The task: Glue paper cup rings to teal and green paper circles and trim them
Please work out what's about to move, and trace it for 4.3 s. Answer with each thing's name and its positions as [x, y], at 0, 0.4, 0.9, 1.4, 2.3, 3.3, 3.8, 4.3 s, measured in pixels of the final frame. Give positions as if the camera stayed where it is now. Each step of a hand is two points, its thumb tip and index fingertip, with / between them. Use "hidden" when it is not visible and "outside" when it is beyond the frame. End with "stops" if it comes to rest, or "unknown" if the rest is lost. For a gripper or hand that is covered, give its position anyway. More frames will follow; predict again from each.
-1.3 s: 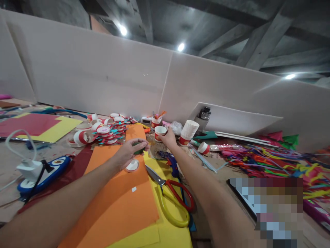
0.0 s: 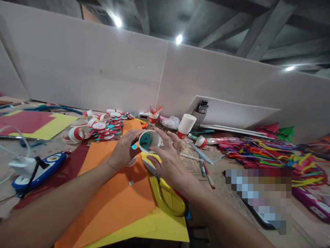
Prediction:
short paper cup of teal strips: [150, 142] [149, 142] [146, 138] [141, 134] [150, 145] [149, 142] [149, 145] [149, 146]
left hand: [146, 146]/[147, 134] [145, 145]/[147, 134] [141, 145]/[143, 133] [144, 143]/[139, 136] [147, 151]/[149, 139] [145, 147]/[145, 136] [146, 149]/[149, 138] [145, 151]/[149, 139]
right hand: [149, 156]/[149, 151] [155, 151]/[152, 154] [166, 144]/[166, 145] [165, 148]/[166, 150] [156, 149]/[155, 151] [163, 161]/[160, 159] [153, 150]/[154, 153] [149, 155]/[147, 150]

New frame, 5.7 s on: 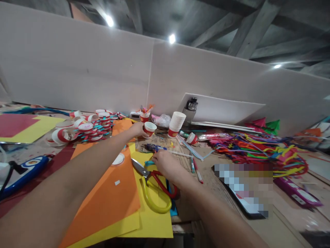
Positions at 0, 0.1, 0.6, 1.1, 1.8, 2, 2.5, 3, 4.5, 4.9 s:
green paper circle: hidden hidden [129, 130] [137, 145] [130, 143] [129, 141] [119, 136] [126, 143] [120, 138] [122, 135]
scissors with red and yellow handles: [152, 181] [152, 181] [152, 181] [152, 181] [152, 181] [151, 179] [162, 171] [150, 151] [161, 159] [151, 191]
left hand: [149, 137]/[148, 130] [148, 138]/[148, 131] [129, 112]/[136, 123] [135, 137]/[141, 143] [133, 142]/[133, 141] [132, 140]/[133, 138] [121, 132]/[123, 130] [129, 141]/[130, 137] [124, 135]/[124, 133] [124, 133]/[123, 130]
right hand: [153, 158]/[155, 163] [154, 157]/[155, 161] [156, 148]/[153, 148] [141, 143]/[141, 144] [155, 170]/[153, 168] [154, 186]/[152, 181] [165, 184]/[160, 165] [149, 159]/[147, 144] [152, 160]/[152, 153] [155, 202]/[145, 187]

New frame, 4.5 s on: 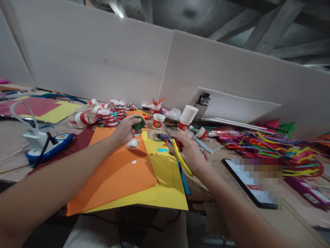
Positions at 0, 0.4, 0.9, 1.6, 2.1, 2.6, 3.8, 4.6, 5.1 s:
green paper circle: [138, 123] [139, 121] [138, 122] [142, 126] [144, 128] [145, 130] [147, 132] [154, 139] [154, 137]
scissors with red and yellow handles: [175, 146] [165, 174] stops
small teal paper strip: [163, 150] [163, 150] [163, 150] [163, 150] [161, 148] [161, 146] [163, 139] [168, 131] [172, 131]
left hand: [142, 120]/[141, 119] [142, 119]/[140, 117] [140, 120]/[139, 118] [144, 125]/[144, 122] [144, 126]/[146, 124] [145, 128]/[148, 127] [146, 130]/[150, 129] [155, 137]/[159, 134] [154, 134]/[156, 132]
right hand: [169, 144]/[167, 139] [171, 182]/[160, 168] [164, 146]/[162, 144] [166, 146]/[165, 149] [166, 146]/[165, 148] [164, 146]/[162, 145] [165, 143]/[165, 143] [165, 135]/[166, 133] [166, 134]/[167, 134]

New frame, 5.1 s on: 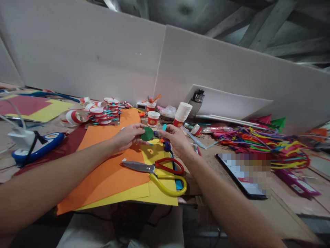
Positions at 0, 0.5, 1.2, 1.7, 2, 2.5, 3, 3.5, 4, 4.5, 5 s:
green paper circle: [147, 134] [151, 138] [141, 125] [141, 125] [141, 126] [141, 126] [141, 127] stops
blue hot glue gun: [157, 134] [157, 134] [157, 134] [165, 136] [173, 127] [171, 126] [173, 122] [165, 124] stops
small teal paper strip: [164, 127] [163, 128] [149, 150] stops
left hand: [147, 131]/[150, 129] [152, 136]/[152, 130] [141, 125]/[140, 122] [141, 126]/[142, 123] [141, 127]/[142, 124] [140, 127]/[142, 124] [140, 127]/[142, 125] [141, 127]/[145, 125] [143, 128]/[146, 126] stops
right hand: [158, 131]/[161, 131] [155, 129]/[157, 133] [155, 137]/[158, 139] [165, 142]/[167, 142] [169, 135]/[170, 134] [171, 136]/[171, 133] [169, 130]/[169, 128] [162, 132]/[161, 124] [162, 134]/[162, 127] stops

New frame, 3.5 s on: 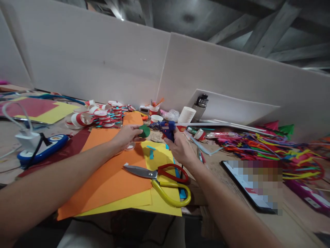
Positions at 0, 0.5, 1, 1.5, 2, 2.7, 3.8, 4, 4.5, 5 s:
green paper circle: [144, 132] [145, 132] [146, 133] [146, 133] [146, 131] [144, 130] [153, 142] stops
blue hot glue gun: [168, 129] [167, 130] [167, 130] [168, 129] [177, 129] [170, 139] hidden hidden hidden hidden
small teal paper strip: [152, 154] [152, 154] [152, 154] [152, 154] [152, 154] [152, 152] [158, 136] stops
left hand: [144, 131]/[147, 129] [145, 132]/[148, 130] [146, 132]/[149, 130] [147, 132]/[149, 130] [146, 131]/[148, 128] [143, 130]/[145, 127] [153, 142]/[157, 138] stops
right hand: [165, 137]/[164, 128] [165, 139]/[165, 132] [165, 138]/[165, 130] [167, 137]/[167, 130] [174, 134]/[174, 136] [150, 157]/[148, 150] [158, 133]/[160, 133] [158, 133]/[160, 133] [156, 134]/[157, 133] [154, 136]/[155, 137]

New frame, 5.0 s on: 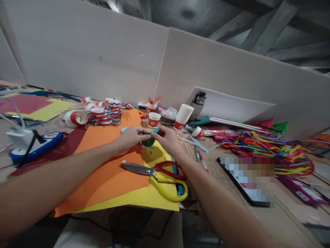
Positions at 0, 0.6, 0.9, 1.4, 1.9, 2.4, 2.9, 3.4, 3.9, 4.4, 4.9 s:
green paper circle: [148, 141] [148, 141] [147, 141] [148, 140] [148, 141] [151, 140] [150, 141] [150, 142] [155, 135] [153, 132] [153, 132]
small teal paper strip: [155, 132] [155, 132] [155, 132] [155, 131] [154, 131] [154, 128] [153, 131] [152, 132] [161, 127] [161, 123] [160, 124]
teal paper circle: [124, 130] [124, 130] [124, 130] [124, 130] [124, 130] [124, 130] [124, 130] [126, 131] [128, 131] [140, 129] [147, 136]
left hand: [153, 137]/[155, 135] [154, 137]/[155, 137] [154, 138]/[154, 139] [153, 135]/[153, 136] [151, 136]/[156, 135] [154, 134]/[155, 134] [152, 136]/[152, 139] [151, 137]/[150, 139] [125, 130]/[120, 131] [135, 125]/[135, 124] [151, 128]/[148, 128]
right hand: [152, 133]/[153, 135] [152, 135]/[154, 138] [152, 135]/[154, 139] [151, 134]/[153, 137] [151, 137]/[151, 133] [152, 137]/[157, 139] [149, 138]/[156, 140] [151, 140]/[156, 141] [157, 134]/[162, 136] [157, 131]/[160, 132] [157, 131]/[158, 132]

